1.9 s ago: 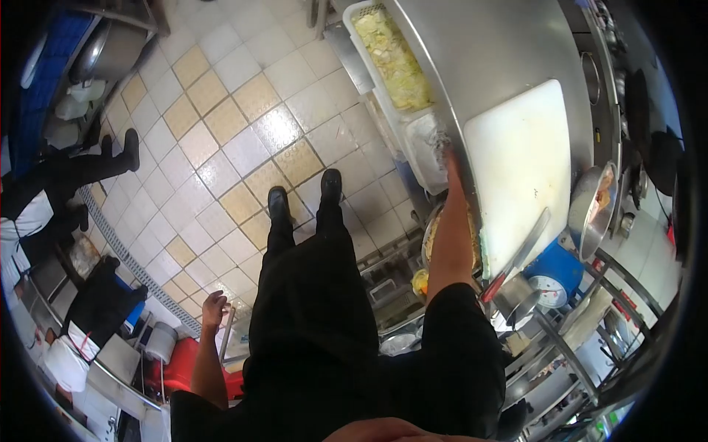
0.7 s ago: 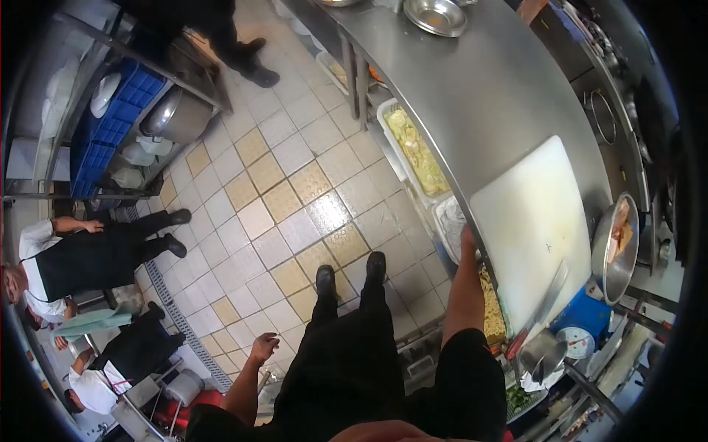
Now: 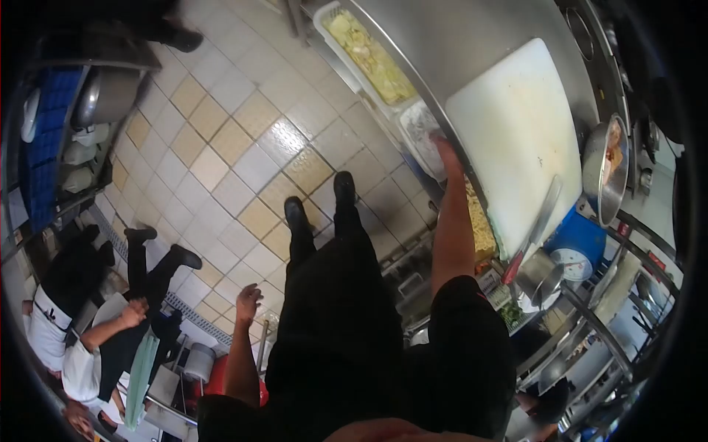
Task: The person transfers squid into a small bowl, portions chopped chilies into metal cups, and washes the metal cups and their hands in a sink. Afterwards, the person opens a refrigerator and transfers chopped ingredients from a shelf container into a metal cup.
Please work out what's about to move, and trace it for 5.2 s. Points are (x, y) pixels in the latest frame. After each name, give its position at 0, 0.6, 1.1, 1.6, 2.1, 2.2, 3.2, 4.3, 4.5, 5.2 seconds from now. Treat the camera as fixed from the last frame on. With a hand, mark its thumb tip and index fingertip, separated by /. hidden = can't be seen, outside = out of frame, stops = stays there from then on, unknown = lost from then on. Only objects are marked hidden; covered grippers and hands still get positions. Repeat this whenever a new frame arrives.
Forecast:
bunch of white squid pieces: (426, 127) (442, 133) (423, 119) (435, 136) (447, 155) (436, 155) outside hidden hidden hidden
left hand: (258, 291)/(257, 285) (262, 286)/(261, 279) (266, 285)/(265, 280) (272, 272)/(270, 266) (274, 273)/(272, 267) (271, 273)/(268, 266) (160, 198)/(162, 194) (96, 49)/(99, 53) (90, 7)/(93, 9) outside
right hand: (434, 142)/(438, 139) (442, 137)/(455, 131) (413, 136)/(431, 118) (478, 159)/(487, 154) (460, 150)/(453, 143) (443, 140)/(432, 134) outside unknown

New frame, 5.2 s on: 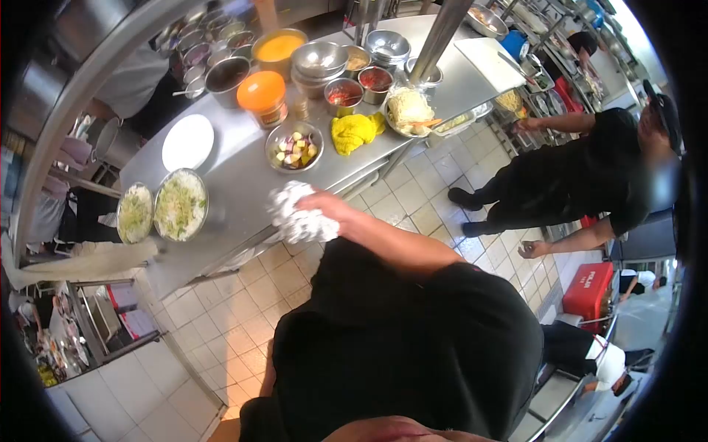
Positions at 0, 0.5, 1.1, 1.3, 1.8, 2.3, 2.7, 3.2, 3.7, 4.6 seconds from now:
bunch of white squid pieces: (299, 214) (462, 160) (482, 158) (475, 154) (467, 148) (392, 133) (248, 245) (190, 325) (150, 354) (106, 348)
steel mixing bowl: (387, 46) (387, 46) (388, 43) (390, 43) (390, 34) (342, 165) (255, 248) (202, 315) (166, 340) (107, 349)
left hand: (279, 334)/(284, 336) (385, 77)/(379, 75) (378, 43)/(372, 45) (375, 41)/(373, 41) (374, 36)/(368, 39) (320, 181)/(319, 179) (252, 267)/(251, 262) (210, 328)/(207, 322) (179, 353)/(178, 351) (118, 358)/(118, 358)
right hand: (296, 206)/(281, 199) (463, 160)/(456, 152) (485, 160)/(479, 156) (481, 156)/(474, 154) (473, 144)/(463, 142) (392, 128)/(382, 118) (264, 241)/(250, 226) (196, 321)/(183, 309) (149, 345)/(140, 341) (100, 337)/(97, 333)

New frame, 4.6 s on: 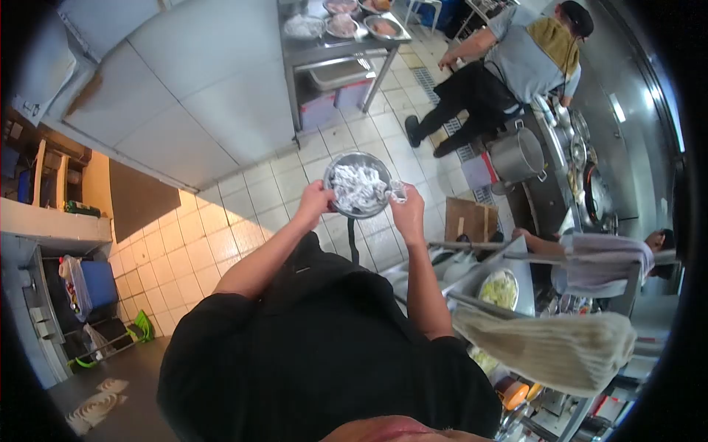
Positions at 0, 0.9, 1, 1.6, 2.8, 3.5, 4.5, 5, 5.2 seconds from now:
bunch of white squid pieces: (358, 186) (311, 48) (310, 44) (301, 36) (300, 36) (300, 36) hidden hidden hidden
steel mixing bowl: (357, 185) (311, 48) (310, 44) (301, 37) (300, 36) (300, 36) hidden hidden hidden
small clump of white squid: (397, 192) (354, 44) (351, 47) (345, 46) (380, 185) (327, 250) (335, 389) (333, 421) (337, 433)
left hand: (333, 195)/(332, 192) (302, 65)/(300, 64) (303, 61)/(300, 60) (301, 53)/(297, 54) (322, 82)/(321, 87) (350, 181)/(349, 184) (313, 225)/(315, 223) (387, 313)/(385, 308) (406, 339)/(404, 333)
right hand: (388, 196)/(393, 185) (350, 41)/(349, 42) (349, 41)/(347, 44) (346, 38)/(343, 40) (391, 178)/(390, 177) (329, 239)/(327, 238) (342, 396)/(346, 392) (337, 426)/(340, 424) (339, 438)/(342, 437)

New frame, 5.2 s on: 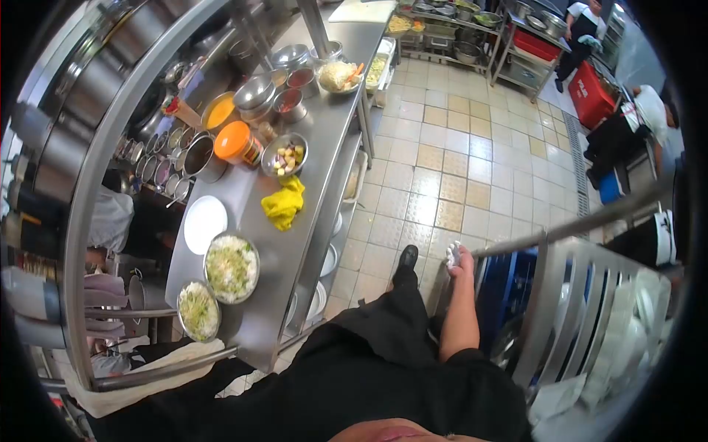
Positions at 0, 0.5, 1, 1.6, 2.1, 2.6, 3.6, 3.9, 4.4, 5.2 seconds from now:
small clump of white squid: (454, 254) (460, 158) (492, 135) (476, 91) (470, 87) (470, 82) (362, 39) hidden hidden hidden
small shallow steel bowl: hidden (327, 49) (327, 49) (327, 49) (327, 49) (327, 49) (327, 49) (327, 49) (328, 50) (349, 32)
metal cup of chopped chilies: (302, 82) (302, 82) (302, 82) (302, 82) (302, 82) (302, 82) (302, 82) (299, 81) (298, 78) (296, 69)
left hand: (292, 343)/(292, 344) (305, 239)/(302, 245) (265, 6)/(247, 6) outside outside outside (320, 84)/(316, 86) (309, 83)/(308, 84) (309, 79)/(308, 81) (306, 70)/(306, 68)
right hand: (459, 244)/(454, 242) (467, 150)/(462, 147) (495, 127)/(494, 127) (474, 84)/(472, 84) (467, 80)/(465, 80) (467, 76)/(468, 77) (357, 38)/(358, 40) (338, 45)/(342, 45) (338, 48)/(344, 48) (363, 32)/(363, 35)

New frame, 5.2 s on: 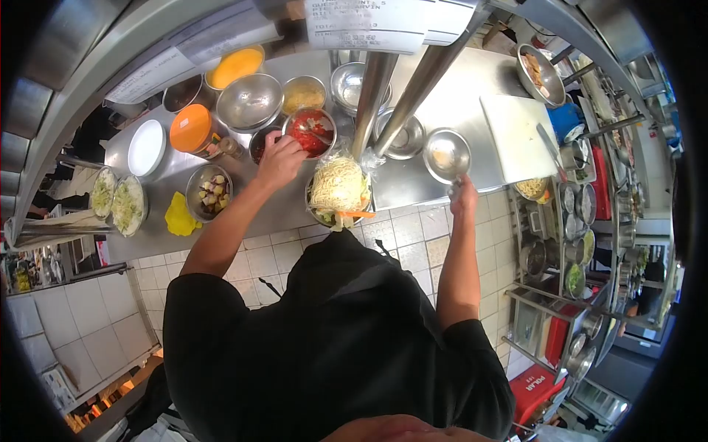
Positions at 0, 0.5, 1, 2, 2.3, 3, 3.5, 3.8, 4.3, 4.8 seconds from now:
small shallow steel bowl: (447, 156) (458, 171) stops
metal cup of chopped chilies: (310, 133) (345, 183) (428, 191) (445, 191) (460, 188) (478, 159) (475, 150) (475, 153) (473, 149) (470, 141)
metal spoon: (316, 134) (352, 193) (433, 204) (456, 206) (470, 188) (479, 173) (482, 166) (473, 168) (476, 166) (483, 160)
left hand: (301, 159)/(304, 156) (338, 214)/(343, 211) (417, 212)/(416, 211) (425, 191)/(419, 192) (442, 185)/(436, 185) (461, 160)/(455, 164) (459, 149)/(453, 152) (459, 154)/(453, 157) (456, 152)/(451, 154) (453, 141)/(446, 146)
right hand: (460, 173)/(457, 175) (461, 197)/(459, 198) (451, 212)/(450, 218) (463, 209)/(466, 210) (469, 203)/(468, 203) (481, 181)/(479, 183) (485, 174)/(482, 174) (474, 179)/(472, 180) (476, 182)/(475, 181) (487, 177)/(488, 176)

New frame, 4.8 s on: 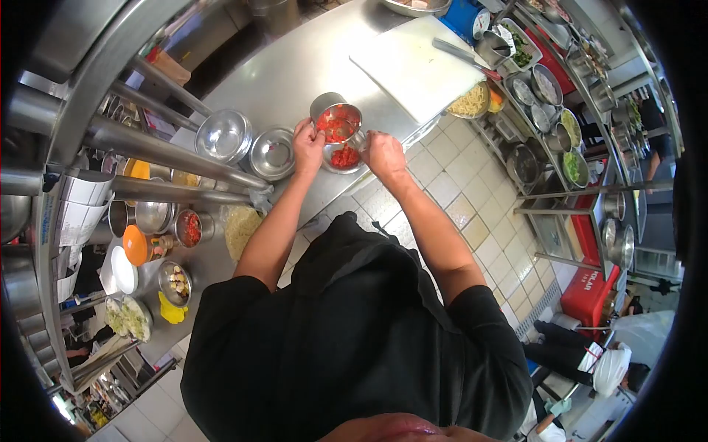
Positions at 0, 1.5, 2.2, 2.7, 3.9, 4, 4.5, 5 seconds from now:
metal cup of chopped chilies: (336, 118) (343, 125) (331, 119) (337, 125) (336, 121) (339, 121) (325, 107) (307, 102)
metal spoon: (354, 131) (361, 150) (355, 133) (345, 146) (359, 141) (359, 147) (370, 161) (362, 135)
left hand: (319, 131)/(314, 140) (330, 140)/(323, 148) (320, 131)/(317, 138) (324, 138)/(317, 144) (323, 138)/(315, 146) (325, 138)/(318, 147) (314, 122)/(309, 129) (302, 121)/(299, 122)
right hand: (369, 145)/(370, 142) (376, 160)/(375, 160) (364, 138)/(368, 135) (353, 149)/(353, 145) (375, 156)/(375, 152) (370, 161)/(371, 158) (378, 168)/(382, 164) (375, 153)/(380, 157)

